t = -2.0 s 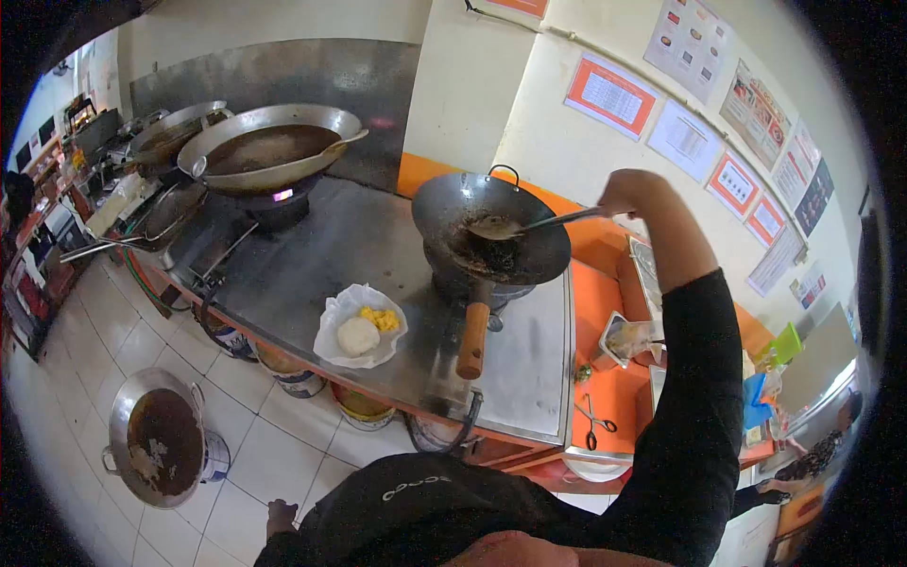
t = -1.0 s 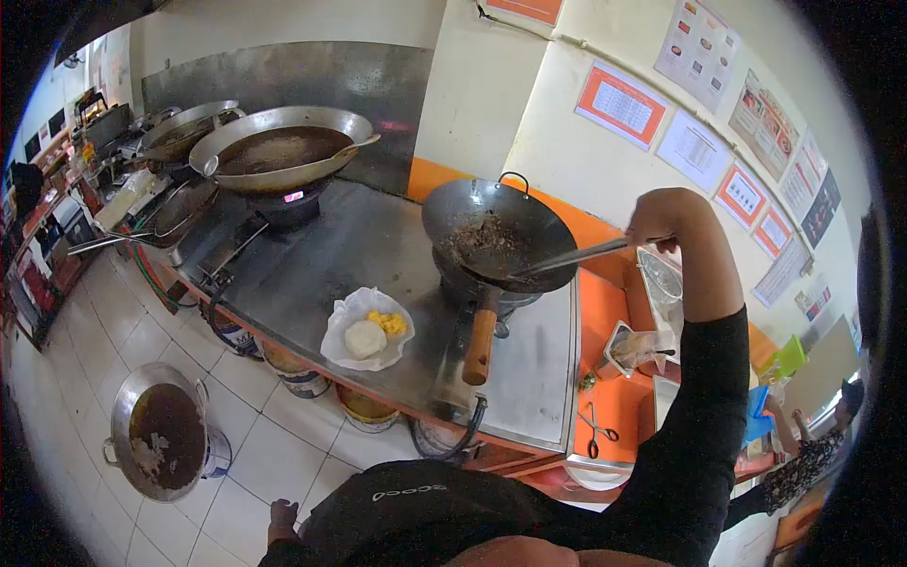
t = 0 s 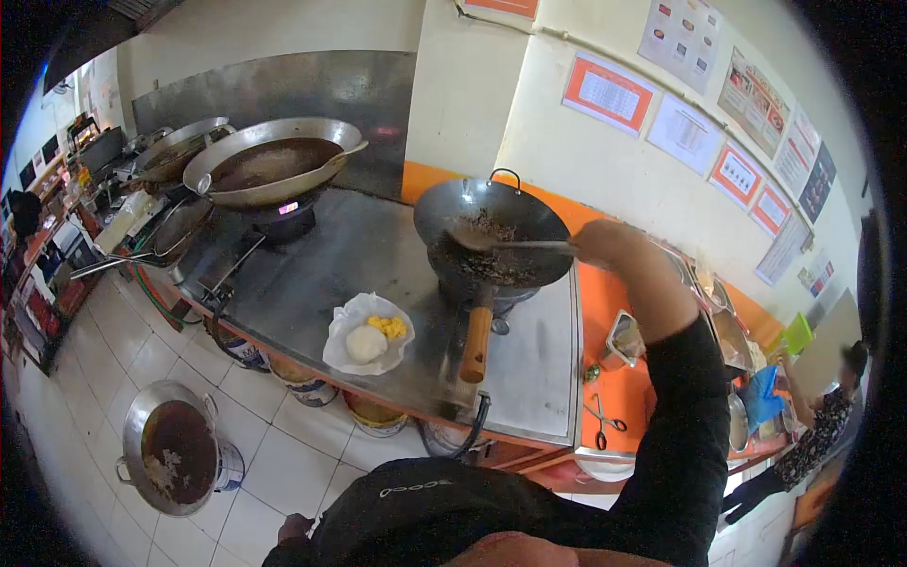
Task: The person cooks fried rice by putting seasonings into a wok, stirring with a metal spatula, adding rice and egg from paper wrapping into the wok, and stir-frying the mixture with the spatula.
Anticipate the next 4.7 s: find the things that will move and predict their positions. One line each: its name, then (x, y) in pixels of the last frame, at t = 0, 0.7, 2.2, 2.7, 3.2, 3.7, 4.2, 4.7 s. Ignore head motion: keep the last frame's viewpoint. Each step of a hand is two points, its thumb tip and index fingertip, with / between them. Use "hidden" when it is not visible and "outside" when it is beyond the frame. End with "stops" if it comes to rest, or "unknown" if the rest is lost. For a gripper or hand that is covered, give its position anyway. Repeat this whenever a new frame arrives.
long metal spatula: (510, 245) (511, 250) (565, 238) (562, 254) (504, 227) (514, 215) (507, 248) (519, 267)
left hand: (310, 515)/(304, 523) (317, 527)/(309, 531) (314, 517)/(308, 522) (316, 524)/(310, 530) (315, 507)/(308, 513) (315, 502)/(309, 505) (312, 517)/(305, 522) (311, 462)/(305, 458)
right hand: (593, 254)/(591, 254) (594, 258)/(593, 256) (653, 214)/(656, 207) (645, 201)/(655, 200) (585, 214)/(599, 215) (576, 211)/(580, 213) (575, 255)/(581, 259) (574, 252)/(581, 255)

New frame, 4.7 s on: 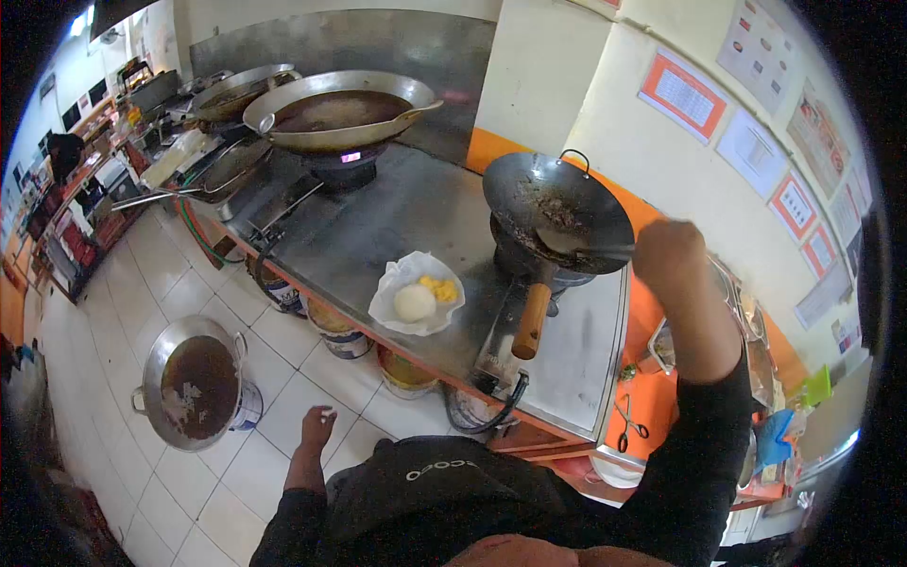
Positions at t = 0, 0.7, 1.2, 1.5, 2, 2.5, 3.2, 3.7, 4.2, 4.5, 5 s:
long metal spatula: (584, 251) (576, 245) (581, 251) (582, 267) (582, 267) (582, 267) (582, 267) (582, 267) (582, 267) (593, 248) (644, 282)
left hand: (336, 415)/(331, 410) (376, 370)/(372, 361) (376, 322)/(361, 310) (405, 304)/(386, 292) (417, 305)/(403, 292) (467, 374)/(457, 363) (477, 379)/(482, 389) (471, 379)/(477, 380) (474, 383)/(477, 395) (409, 390)/(413, 399) (316, 440)/(306, 444)
right hand: (647, 245)/(652, 249) (629, 247)/(634, 249) (638, 295)/(640, 301) (639, 346)/(657, 322) (526, 462)/(529, 445) (528, 461)/(528, 445) (599, 430)/(600, 421) (616, 427)/(618, 419) (656, 341)/(625, 338) (642, 292)/(633, 296) (720, 352)/(708, 301)

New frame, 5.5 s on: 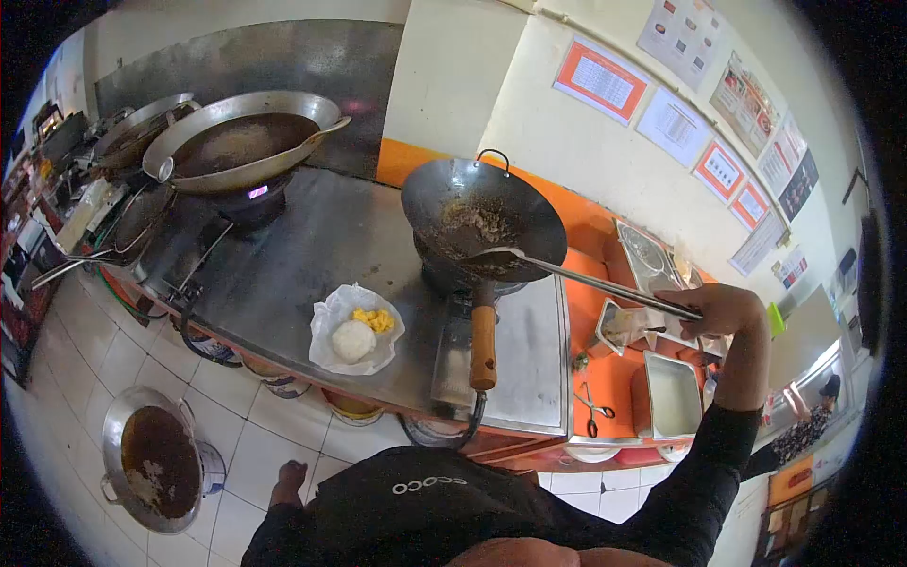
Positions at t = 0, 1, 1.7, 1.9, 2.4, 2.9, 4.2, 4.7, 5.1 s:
long metal spatula: (570, 275) (551, 273) (544, 272) (550, 274) (536, 258) (546, 243) (528, 267) (549, 245) (547, 237)
left hand: (309, 469)/(302, 471) (302, 503)/(295, 505) (307, 466)/(287, 456) (321, 496)/(278, 466) (433, 500)/(409, 450) (297, 483)/(283, 473) (292, 513)/(287, 515) (296, 517)/(291, 517) (296, 522)/(291, 522)
right hand: (679, 334)/(649, 289) (631, 347)/(617, 314) (618, 367)/(603, 331) (602, 368)/(585, 333) (623, 344)/(607, 309) (647, 312)/(627, 278) (603, 312)/(596, 307) (635, 273)/(643, 277) (637, 251)/(648, 259)

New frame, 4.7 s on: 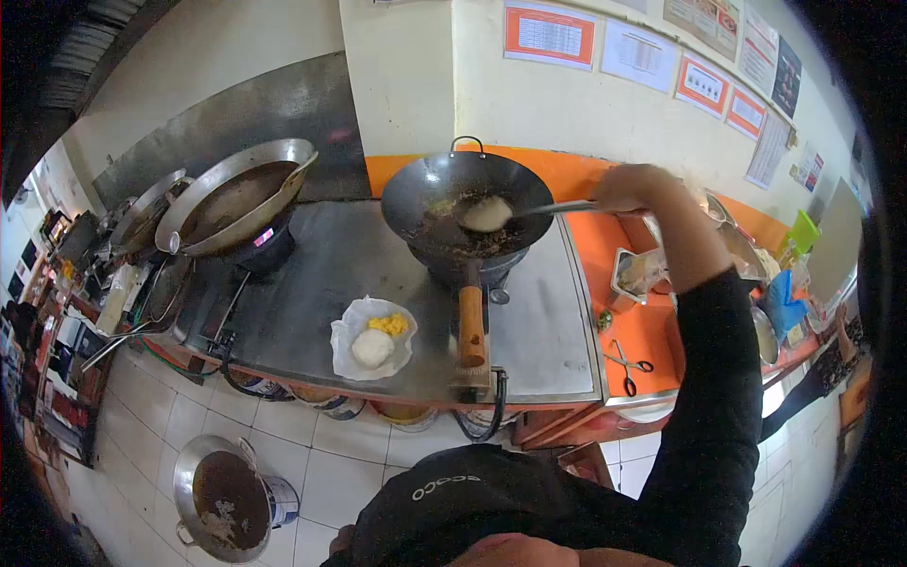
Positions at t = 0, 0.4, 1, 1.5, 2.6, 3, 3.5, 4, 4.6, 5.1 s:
long metal spatula: (536, 211) (532, 204) (502, 219) (517, 232) (535, 241) stops
white paper wrapping: (374, 337) (374, 337) (374, 337) (374, 337) (371, 335) (355, 347) (319, 276) (406, 169) (462, 103) (618, 454)
mound of white rice: (373, 347) (373, 347) (373, 347) (373, 347) (377, 350) (369, 358) (333, 291) (438, 194) (468, 212) (468, 212)
yellow scrambled egg pieces: (390, 325) (390, 325) (390, 325) (390, 325) (390, 323) (376, 333) (348, 255) (439, 239) (458, 230) (458, 230)
left hand: (359, 526)/(355, 527) (360, 531)/(356, 532) (367, 512)/(363, 510) (349, 423)/(337, 417) (360, 354)/(356, 353) (339, 353)/(350, 341) (296, 287)/(313, 268) (390, 140)/(399, 136) (441, 85)/(445, 69) (593, 442)/(588, 422)
right hand: (604, 212)/(616, 214) (599, 189)/(616, 194) (588, 220)/(583, 225) (595, 268)/(577, 247) (394, 334)/(404, 332) (380, 347)/(380, 344) (361, 288)/(355, 292) (392, 262)/(405, 248) (543, 469)/(539, 454) (610, 483)/(616, 451)

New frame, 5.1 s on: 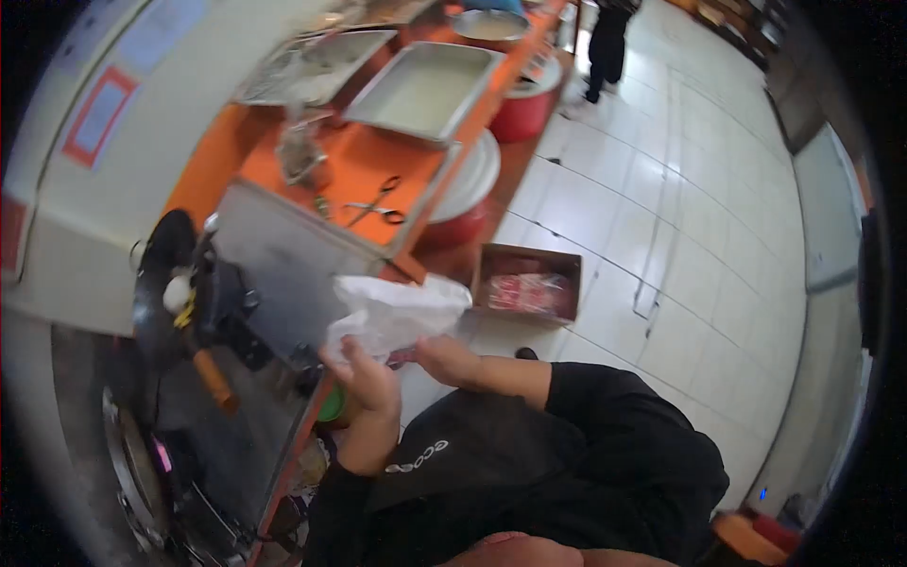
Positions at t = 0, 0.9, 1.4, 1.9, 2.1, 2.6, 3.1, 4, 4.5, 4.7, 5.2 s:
long metal spatula: (203, 248) (203, 248) (203, 248) (203, 248) (203, 248) (203, 248) (206, 252) (190, 225) (191, 306) (181, 312) (197, 307)
white paper wrapping: (394, 315) (541, 273) (553, 286) (553, 286) (553, 286) (553, 286) hidden hidden hidden hidden hidden
black stove knob: hidden (294, 401) (307, 387) (308, 387) (308, 389) (305, 388) hidden hidden (304, 388) (308, 393) (318, 404)
left hand: (355, 340)/(338, 327) (290, 402)/(294, 404) (302, 389)/(307, 389) (303, 387)/(309, 390) (304, 387)/(309, 393) (301, 386)/(309, 391) (197, 390)/(210, 371) (261, 406)/(268, 400) (310, 385)/(306, 381) (314, 384)/(308, 381) (322, 396)/(316, 400)
right hand: (419, 345)/(409, 300) (548, 299)/(547, 286) (572, 339)/(577, 331) (557, 335)/(562, 329) (564, 335)/(569, 329) (540, 345)/(538, 342) (204, 199)/(203, 242) (200, 241)/(202, 228) (188, 282)/(202, 293) (188, 280)/(200, 288) (198, 275)/(209, 283)

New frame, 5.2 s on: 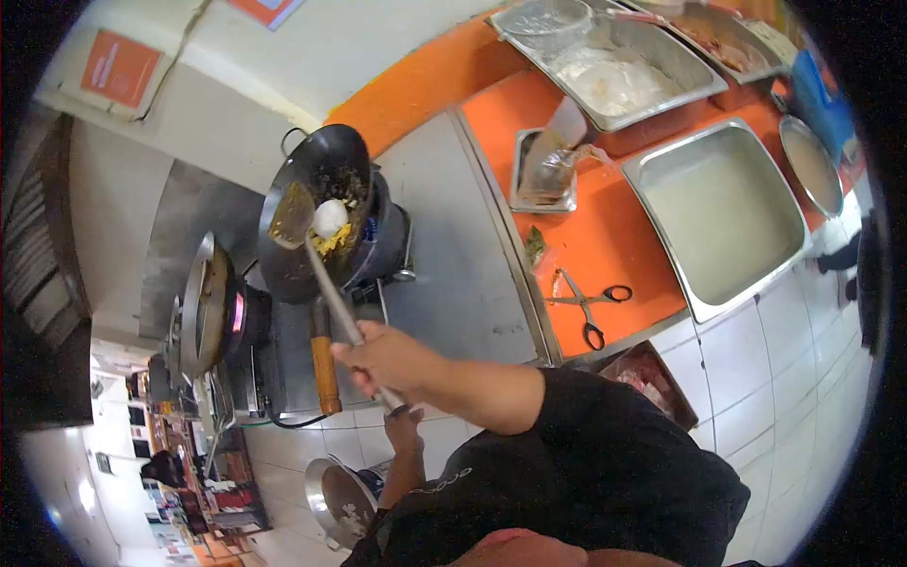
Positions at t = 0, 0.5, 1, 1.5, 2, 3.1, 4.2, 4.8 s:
long metal spatula: (332, 293) (349, 210) (323, 223) (325, 228) (325, 235) (315, 215) (320, 228) (333, 252)
mound of white rice: (330, 217) (330, 217) (318, 222) (328, 223) (323, 226) (300, 225) (325, 233) (320, 233)
yellow scrambled egg pieces: (332, 241) (332, 241) (332, 241) (321, 250) (318, 253) (300, 254) (315, 258) (317, 257)
left hand: (410, 408)/(403, 404) (302, 389)/(318, 380) (320, 387)/(329, 381) stops
right hand: (336, 349)/(348, 348) (397, 308)/(365, 259) (327, 299)/(299, 264) (336, 305)/(306, 267) (339, 317)/(305, 279) (340, 308)/(301, 274) (324, 311)/(287, 285) (350, 337)/(315, 301)

